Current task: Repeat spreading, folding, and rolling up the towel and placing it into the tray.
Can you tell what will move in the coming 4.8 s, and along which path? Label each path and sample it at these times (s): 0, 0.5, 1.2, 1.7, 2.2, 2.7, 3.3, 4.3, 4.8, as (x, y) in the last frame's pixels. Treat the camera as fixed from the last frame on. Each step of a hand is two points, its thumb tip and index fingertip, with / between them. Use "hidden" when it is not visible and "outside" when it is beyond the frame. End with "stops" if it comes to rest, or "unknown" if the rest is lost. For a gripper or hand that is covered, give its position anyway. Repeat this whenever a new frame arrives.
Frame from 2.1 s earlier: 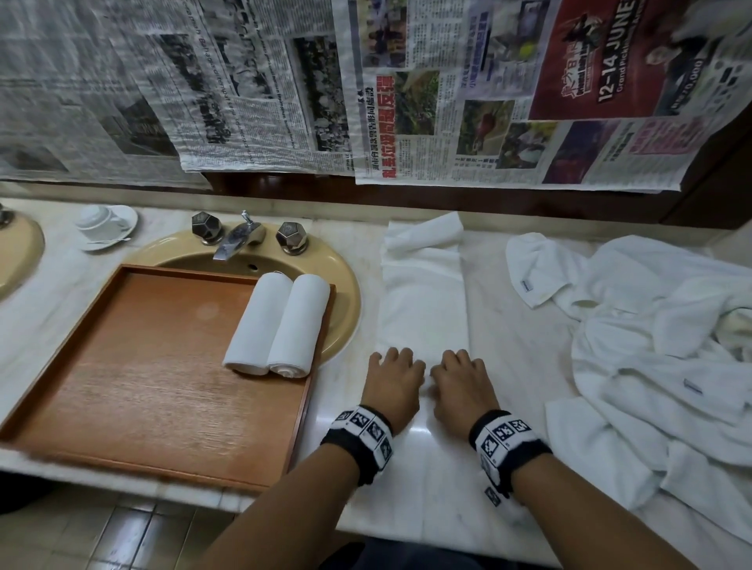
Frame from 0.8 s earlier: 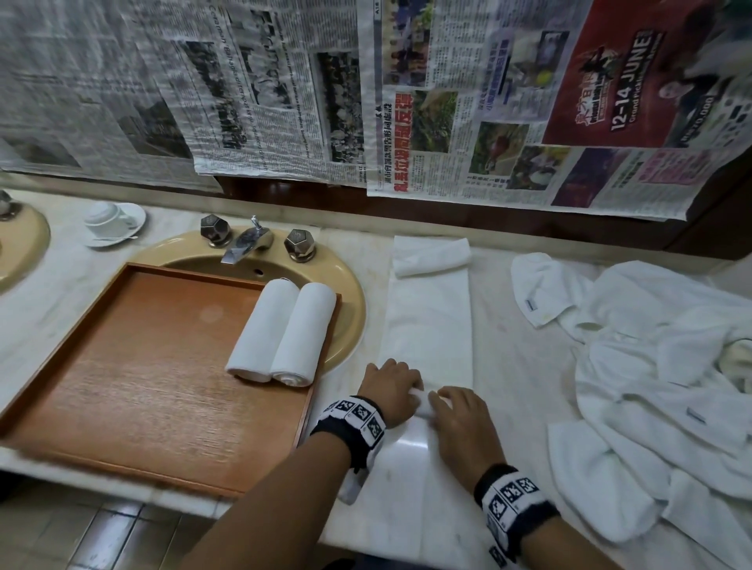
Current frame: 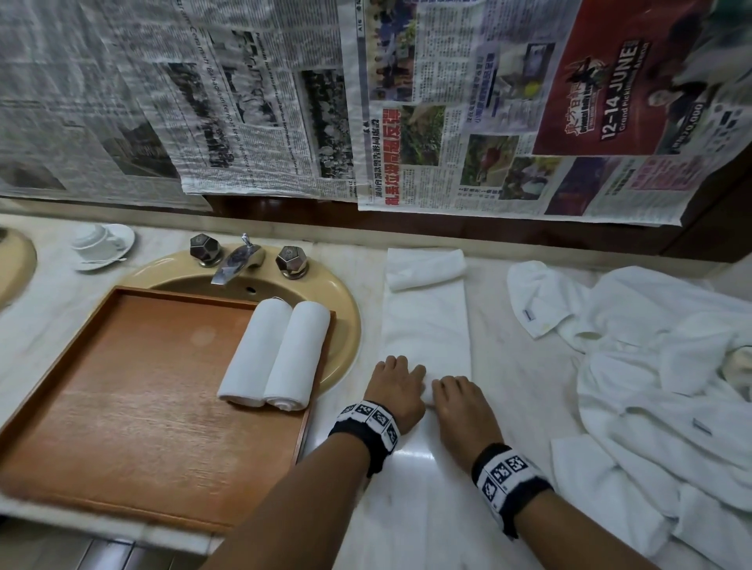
white hand towel: (425, 326) (419, 345) (418, 331) (417, 322) (415, 314) (415, 317) (432, 355) (435, 334) (439, 331)
left hand: (414, 390)/(412, 384) (394, 452)/(407, 439) (400, 434)/(412, 412) (410, 385)/(411, 378) (404, 372)/(410, 362) (400, 390)/(413, 373) (416, 414)/(414, 408) (428, 367)/(421, 365) (426, 354)/(426, 346)
right hand: (459, 430)/(443, 408) (435, 425)/(436, 427) (435, 404)/(434, 399) (441, 413)/(425, 386) (427, 359)/(429, 350) (436, 386)/(428, 371) (437, 446)/(429, 427) (456, 410)/(440, 383) (445, 354)/(445, 352)

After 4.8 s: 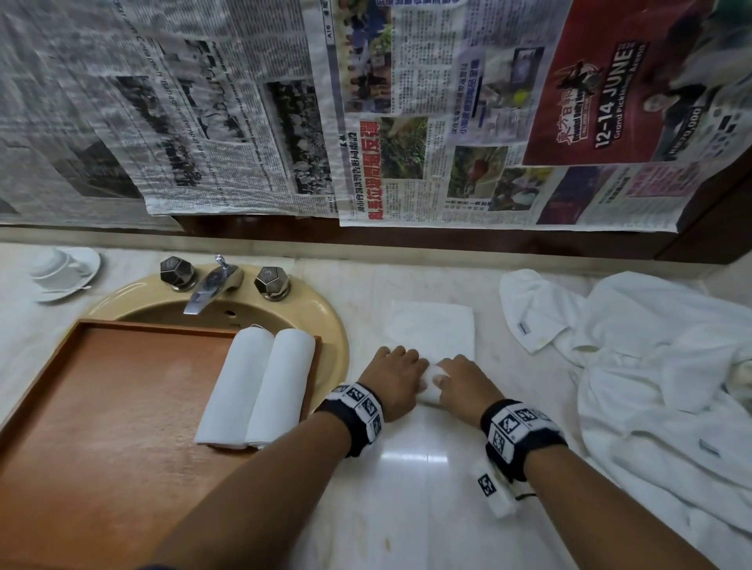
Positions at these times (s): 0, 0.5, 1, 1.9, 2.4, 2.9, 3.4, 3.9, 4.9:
white hand towel: (431, 353) (439, 358) (427, 440) (428, 411) (426, 408) (425, 488) (390, 444) (185, 405) (144, 383)
left hand: (419, 379)/(419, 369) (431, 366)/(420, 356) (418, 447)/(408, 436) (407, 400)/(407, 392) (419, 384)/(407, 388) (419, 431)/(400, 438) (403, 423)/(382, 429) (230, 378)/(224, 368) (227, 358)/(198, 330)
right hand: (439, 378)/(439, 374) (454, 413)/(444, 381) (439, 452)/(436, 431) (431, 389)/(434, 382) (438, 412)/(425, 389) (416, 492)/(421, 429) (389, 476)/(411, 427) (348, 416)/(362, 379) (333, 408)/(352, 373)

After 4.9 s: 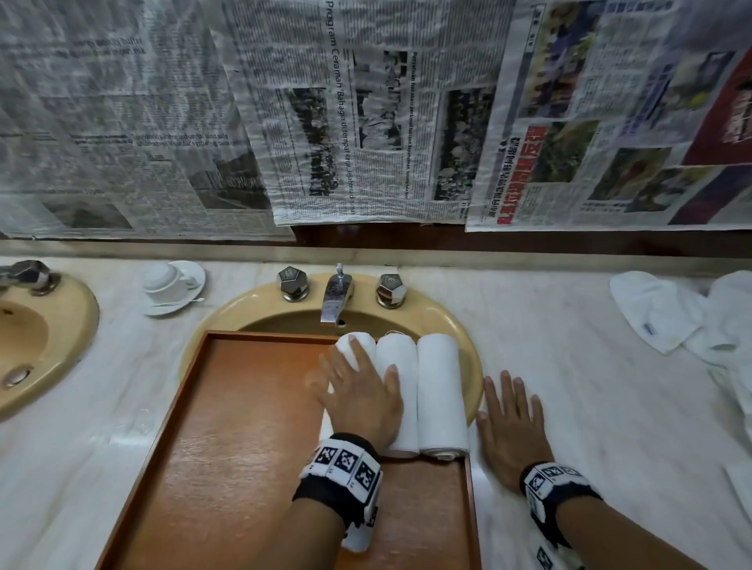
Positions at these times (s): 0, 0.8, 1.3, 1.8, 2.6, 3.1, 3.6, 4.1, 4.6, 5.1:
white hand towel: hidden outside outside outside outside outside outside (587, 430) (623, 448) (679, 423)
left hand: (388, 364)/(349, 337) (626, 381)/(608, 346) (639, 365)/(615, 333) (642, 366)/(615, 334) (640, 365)/(613, 334) (640, 366)/(616, 333) (580, 322)/(579, 311) (582, 445)/(546, 392) (608, 400)/(583, 405) (603, 353)/(600, 366)
right hand: (487, 413)/(492, 378) (749, 343)/(744, 320) outside outside outside outside outside (624, 428)/(612, 383) (652, 390)/(648, 388) (698, 300)/(704, 327)

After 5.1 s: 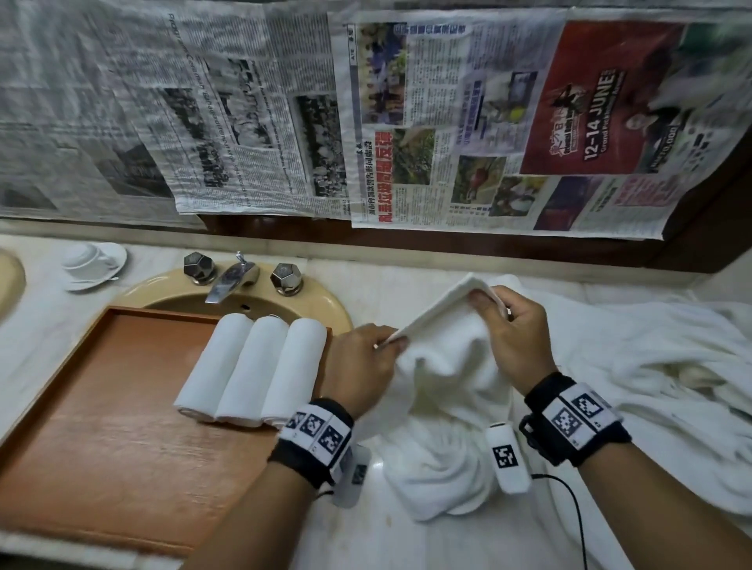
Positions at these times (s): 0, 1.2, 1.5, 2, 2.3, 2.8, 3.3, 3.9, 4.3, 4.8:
white hand towel: (444, 400) (427, 400) (427, 359) (419, 383) (413, 391) (402, 362) (402, 362) (402, 362) (419, 382) (442, 370)
pile of white towels: (670, 405) (670, 405) (670, 405) (670, 405) (680, 399) (735, 445) (725, 445) (689, 409) stops
left hand: (406, 338)/(404, 350) (372, 327)/(356, 329) (365, 267)/(360, 267) (464, 348)/(459, 317) (456, 357)/(447, 325) (542, 344)/(535, 312) (562, 346)/(546, 316) (502, 329)/(496, 331) (400, 388)/(371, 380) (378, 347)/(377, 328)
right hand: (474, 293)/(477, 317) (492, 330)/(501, 329) (499, 283)/(501, 288) (487, 308)/(477, 288) (523, 347)/(526, 322) (637, 348)/(649, 330) (610, 328)/(627, 309) (541, 340)/(542, 354) (464, 383)/(476, 383) (508, 345)/(515, 344)

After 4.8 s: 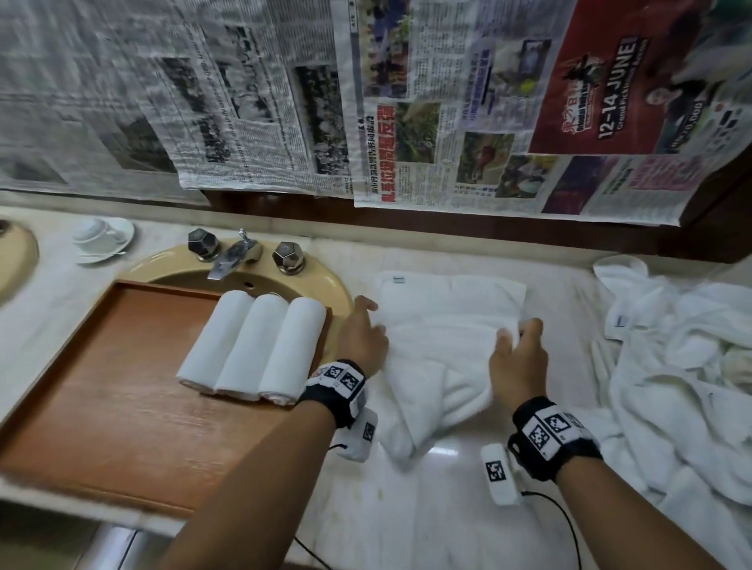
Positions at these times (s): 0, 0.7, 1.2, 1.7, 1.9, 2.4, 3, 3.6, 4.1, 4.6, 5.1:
white hand towel: (439, 353) (441, 347) (436, 365) (431, 363) (432, 366) (429, 431) (434, 428) (444, 428) (440, 400) (446, 378) (444, 368)
left hand: (376, 327)/(375, 308) (425, 382)/(416, 386) (347, 340)/(339, 348) (401, 410)/(381, 394) (366, 404)/(371, 386) (363, 426)/(350, 421) (339, 424)/(336, 429) (350, 398)/(345, 411) (437, 376)/(421, 336) (447, 323)/(440, 292) (427, 282)/(415, 257)
right hand: (506, 330)/(514, 329) (480, 382)/(480, 388) (515, 373)/(535, 364) (459, 401)/(455, 402) (498, 382)/(495, 393) (484, 473)/(495, 468) (515, 455)/(528, 459) (542, 422)/(545, 409) (448, 390)/(450, 355) (449, 327)/(447, 304) (480, 288)/(488, 269)

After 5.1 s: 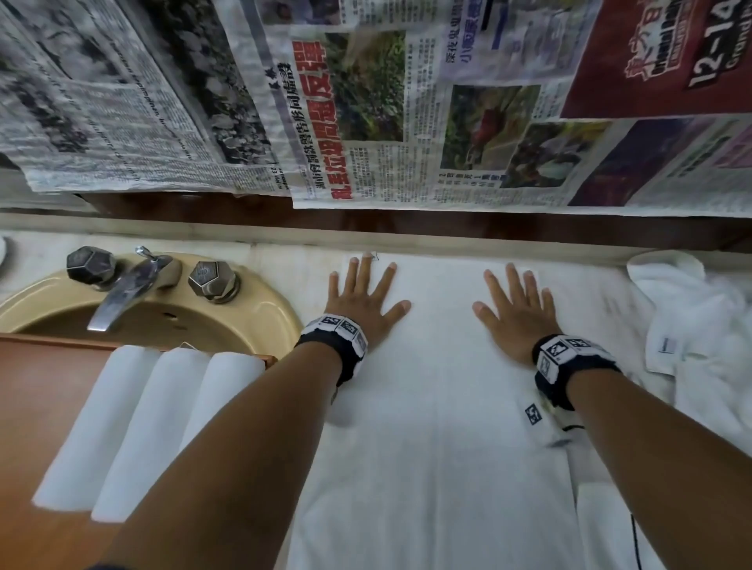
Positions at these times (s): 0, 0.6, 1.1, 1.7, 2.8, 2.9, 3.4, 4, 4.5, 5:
white hand towel: (435, 405) (438, 433) (445, 492) (445, 513) (443, 511) (445, 501) (449, 508) (436, 464) (436, 444) (445, 445)
left hand: (406, 302)/(391, 264) (449, 359)/(438, 313) (451, 474)/(441, 410) outside/(427, 532) outside/(408, 522) outside/(430, 516) (443, 509)/(427, 442) (390, 417)/(364, 366) (539, 405)/(522, 406) (581, 396)/(561, 383)
right hand: (479, 306)/(488, 275) (473, 372)/(476, 327) (477, 505)/(482, 445) outside/(440, 549) outside/(470, 550) outside/(463, 522) (451, 513)/(455, 448) (490, 430)/(514, 386) (539, 322)/(547, 329) (563, 325)/(569, 320)

